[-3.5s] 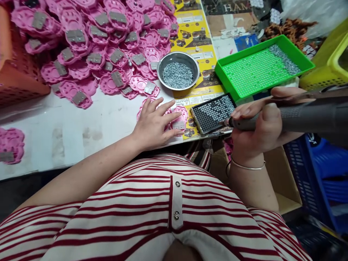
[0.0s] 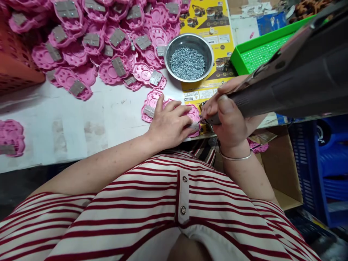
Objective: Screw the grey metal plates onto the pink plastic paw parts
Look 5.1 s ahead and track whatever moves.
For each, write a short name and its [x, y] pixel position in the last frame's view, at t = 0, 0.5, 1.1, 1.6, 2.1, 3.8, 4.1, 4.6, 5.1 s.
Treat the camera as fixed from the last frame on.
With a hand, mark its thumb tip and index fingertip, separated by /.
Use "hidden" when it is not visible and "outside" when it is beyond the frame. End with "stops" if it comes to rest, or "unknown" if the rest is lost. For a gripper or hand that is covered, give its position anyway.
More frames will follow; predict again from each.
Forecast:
grey electric screwdriver: [275, 91] [301, 107] [330, 125] [332, 128] [289, 142] [292, 157] hidden hidden hidden
left hand: [195, 126]/[190, 124] [196, 128]/[191, 125] [196, 129]/[192, 125] [198, 136]/[194, 122] [193, 133]/[193, 127] [199, 135]/[195, 136] [199, 134]/[198, 134] [200, 136]/[196, 136] [201, 139]/[197, 137]

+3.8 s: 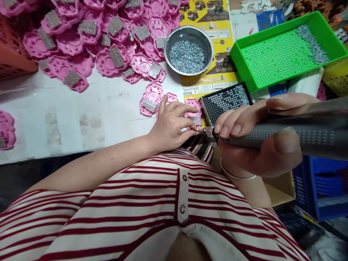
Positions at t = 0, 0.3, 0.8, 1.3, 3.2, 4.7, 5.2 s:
left hand: [198, 129]/[193, 130] [198, 128]/[197, 128] [199, 130]/[195, 130] [200, 133]/[195, 131] [193, 127]/[192, 128] [193, 126]/[192, 119] [193, 126]/[192, 119]
right hand: [282, 143]/[279, 111] [237, 136]/[264, 73] unknown

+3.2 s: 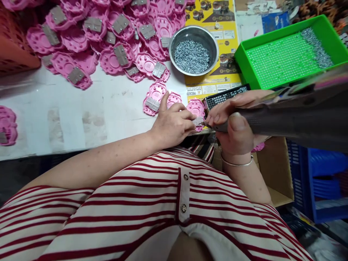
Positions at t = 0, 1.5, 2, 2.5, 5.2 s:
left hand: [196, 128]/[195, 129] [196, 127]/[195, 120] [196, 127]/[195, 120] [196, 129]/[195, 119] [194, 128]/[194, 116]

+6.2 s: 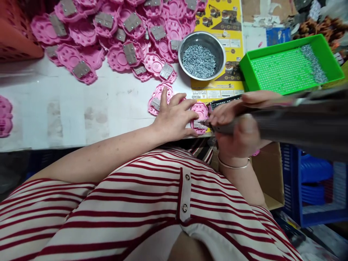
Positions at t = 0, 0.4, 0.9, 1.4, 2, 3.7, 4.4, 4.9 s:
grey electric screwdriver: [280, 127] [294, 142] [298, 145] [297, 146] outside hidden [306, 149] [299, 144]
pink paw part with metal plate: [178, 107] [176, 109] [181, 114] [181, 114] [181, 117] [184, 115] stops
left hand: [197, 130]/[197, 120] [174, 122]/[177, 110] [184, 122]/[182, 116] [184, 122]/[182, 116] [183, 124]/[179, 117] [206, 135]/[203, 132] [204, 138]/[199, 134] [200, 132]/[197, 131]
right hand: [236, 122]/[243, 95] [300, 133]/[287, 128] [309, 138]/[312, 122] [309, 142]/[270, 141] [341, 125]/[344, 118] unknown

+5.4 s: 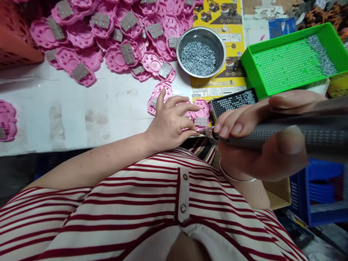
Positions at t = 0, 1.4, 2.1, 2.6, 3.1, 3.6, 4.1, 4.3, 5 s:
grey electric screwdriver: [291, 136] hidden [260, 109] [259, 105] [250, 96] [246, 91] [246, 99] [246, 105] [256, 107]
left hand: [200, 130]/[193, 131] [195, 126]/[188, 125] [185, 122]/[181, 124] stops

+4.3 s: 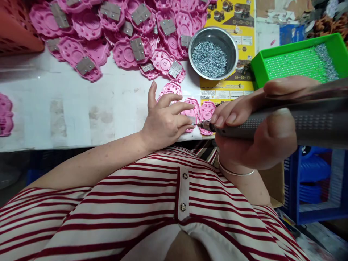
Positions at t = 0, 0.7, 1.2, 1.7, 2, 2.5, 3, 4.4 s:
grey electric screwdriver: [285, 125] [294, 127] [286, 115] [274, 110] [277, 107] [275, 103] [297, 135] [276, 122]

